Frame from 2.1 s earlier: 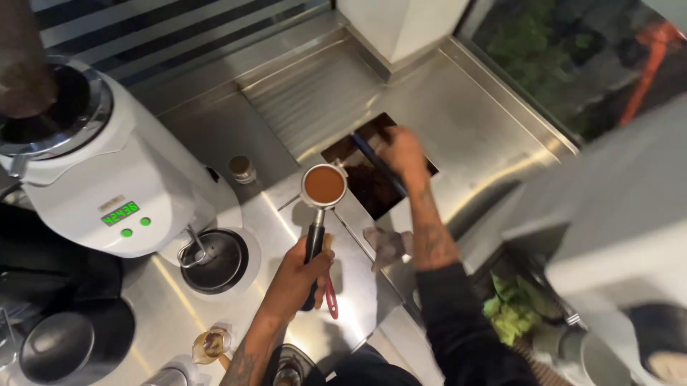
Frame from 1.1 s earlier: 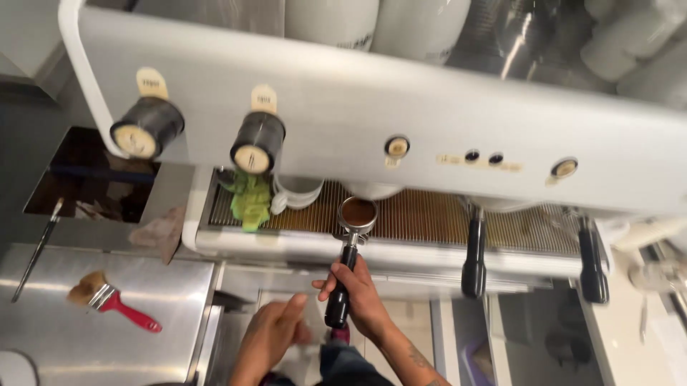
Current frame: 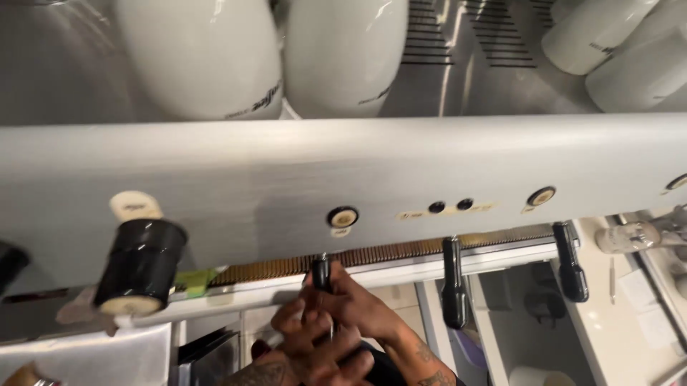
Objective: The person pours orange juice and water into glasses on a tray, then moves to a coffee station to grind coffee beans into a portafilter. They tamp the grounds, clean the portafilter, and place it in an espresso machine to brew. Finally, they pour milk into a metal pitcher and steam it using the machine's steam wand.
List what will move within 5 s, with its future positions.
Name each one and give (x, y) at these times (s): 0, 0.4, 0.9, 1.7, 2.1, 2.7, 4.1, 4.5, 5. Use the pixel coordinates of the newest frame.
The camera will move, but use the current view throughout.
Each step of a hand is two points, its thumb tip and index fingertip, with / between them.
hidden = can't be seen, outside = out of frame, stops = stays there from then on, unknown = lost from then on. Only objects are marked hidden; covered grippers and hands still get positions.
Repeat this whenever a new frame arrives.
white coffee cup: hidden hidden (252, 252) (250, 250) (283, 250) (288, 251) (291, 250) (274, 255) (268, 256)
left hand: outside/(366, 366) (286, 321)/(256, 295) (226, 269)/(241, 275) (188, 265)/(204, 284) (200, 263)/(214, 281) (221, 259)/(223, 268) (192, 276)/(209, 297) (184, 276)/(199, 293) (186, 271)/(205, 287)
right hand: (313, 291)/(313, 284) (342, 256)/(302, 281) (230, 300)/(222, 284) (257, 279)/(249, 279) (292, 278)/(285, 280) (297, 278)/(291, 277) (296, 275)/(294, 273) (276, 284)/(275, 288) (265, 284)/(265, 289)

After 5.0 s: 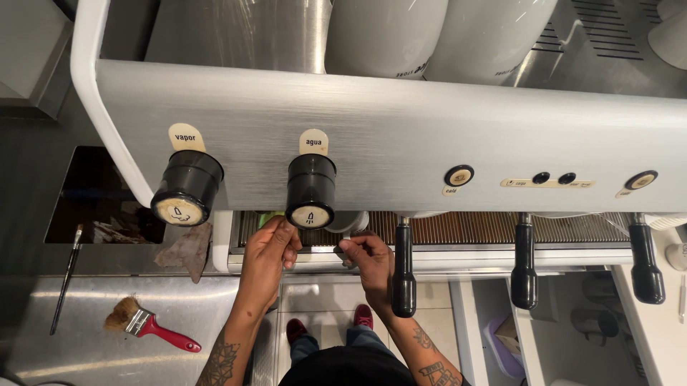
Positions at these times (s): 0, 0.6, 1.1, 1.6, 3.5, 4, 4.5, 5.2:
black-handled portafilter: (641, 238) (641, 238) (641, 238) (641, 238) (596, 238) (589, 348) (154, 316) (117, 190)
white coffee cup: (346, 221) (344, 220) (379, 222) (390, 226) (390, 226) (390, 226) (390, 226) hidden
left hand: (287, 221)/(298, 237) (289, 221)/(298, 239) (293, 229)/(302, 248) (303, 234)/(312, 249) unknown
right hand: (345, 243)/(343, 249) (350, 241)/(350, 246) (394, 247)/(388, 245) (465, 241)/(475, 225) (554, 247)/(561, 254) outside/(569, 380) (198, 327)/(183, 324) (135, 207)/(138, 185)

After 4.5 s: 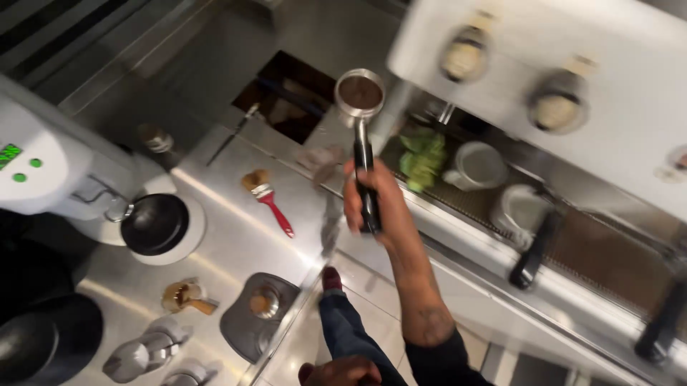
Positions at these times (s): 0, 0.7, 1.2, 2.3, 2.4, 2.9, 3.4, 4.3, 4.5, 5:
black-handled portafilter: (363, 134) (301, 85) (280, 84) (249, 84) (247, 84) (252, 89) (250, 85) (258, 85) (256, 88) (249, 71)
red-handled brush: (267, 199) (267, 199) (267, 199) (277, 107) (278, 106) (292, 104) (284, 100) (263, 177) stops
stained beige rag: (320, 163) (320, 163) (320, 163) (320, 163) (320, 163) (320, 163) (320, 163) (289, 86) (274, 77) (301, 109)
left hand: (350, 360)/(348, 354) (271, 130)/(269, 134) (294, 103)/(299, 114) (246, 110)/(236, 109) (243, 108)/(233, 110) (255, 114)/(243, 115) (251, 111)/(242, 110) (256, 106)/(255, 109) (254, 110)/(252, 110) (252, 97)/(241, 95)
right hand: (363, 174)/(349, 169) (299, 104)/(309, 90) (296, 119)/(301, 108) (284, 109)/(288, 111) (276, 110)/(283, 113) (293, 107)/(296, 112) (293, 98)/(294, 100) (289, 83)/(294, 60) (277, 76)/(266, 51) (299, 106)/(304, 103)

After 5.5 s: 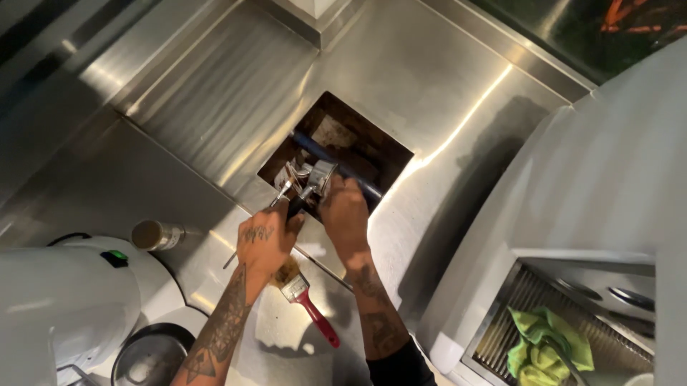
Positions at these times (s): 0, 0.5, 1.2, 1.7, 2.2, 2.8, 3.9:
black-handled portafilter: (305, 193) (295, 199) (273, 267) outside outside outside outside
stained beige rag: (337, 184) (325, 172) (361, 218) (383, 244) stops
left hand: (300, 220)/(289, 211) (298, 225)/(282, 220) (278, 289)/(288, 306) outside outside outside outside
right hand: (333, 192)/(331, 177) (337, 168)/(340, 152) (365, 240)/(364, 226) (369, 329)/(378, 318) outside outside outside

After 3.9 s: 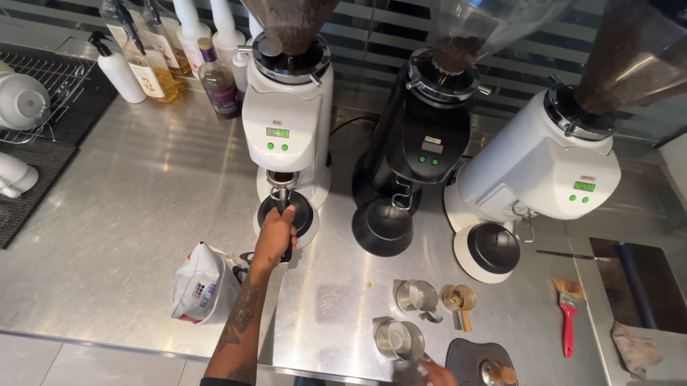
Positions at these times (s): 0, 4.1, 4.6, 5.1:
black-handled portafilter: (282, 204) (271, 231) (476, 375) outside
wooden-handled metal tamper: (497, 373) (548, 357) (569, 365) outside
left hand: (291, 207)/(291, 220) (280, 247)/(276, 261) outside/(458, 383) outside
right hand: (430, 367)/(430, 363) (551, 351)/(562, 353) (581, 371)/(589, 357) outside

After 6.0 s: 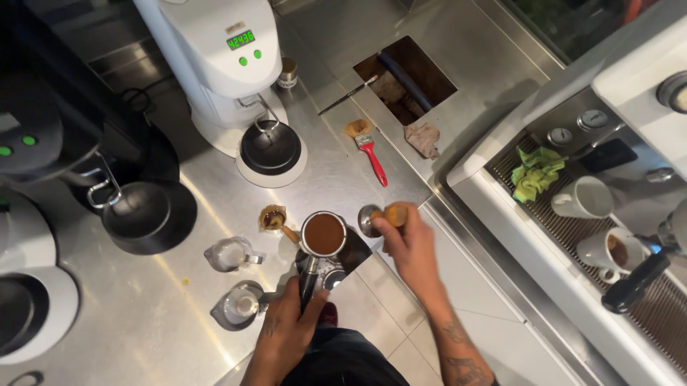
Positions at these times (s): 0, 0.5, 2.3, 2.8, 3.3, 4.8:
black-handled portafilter: (311, 268) (392, 300) outside outside outside outside
white coffee cup: (585, 198) (585, 198) hidden (570, 203) (571, 207) outside
wooden-handled metal tamper: (383, 219) (355, 248) hidden hidden hidden hidden
left hand: (320, 296)/(311, 279) (399, 335)/(386, 292) unknown
right hand: (376, 220)/(387, 210) (372, 306)/(367, 288) outside outside outside outside

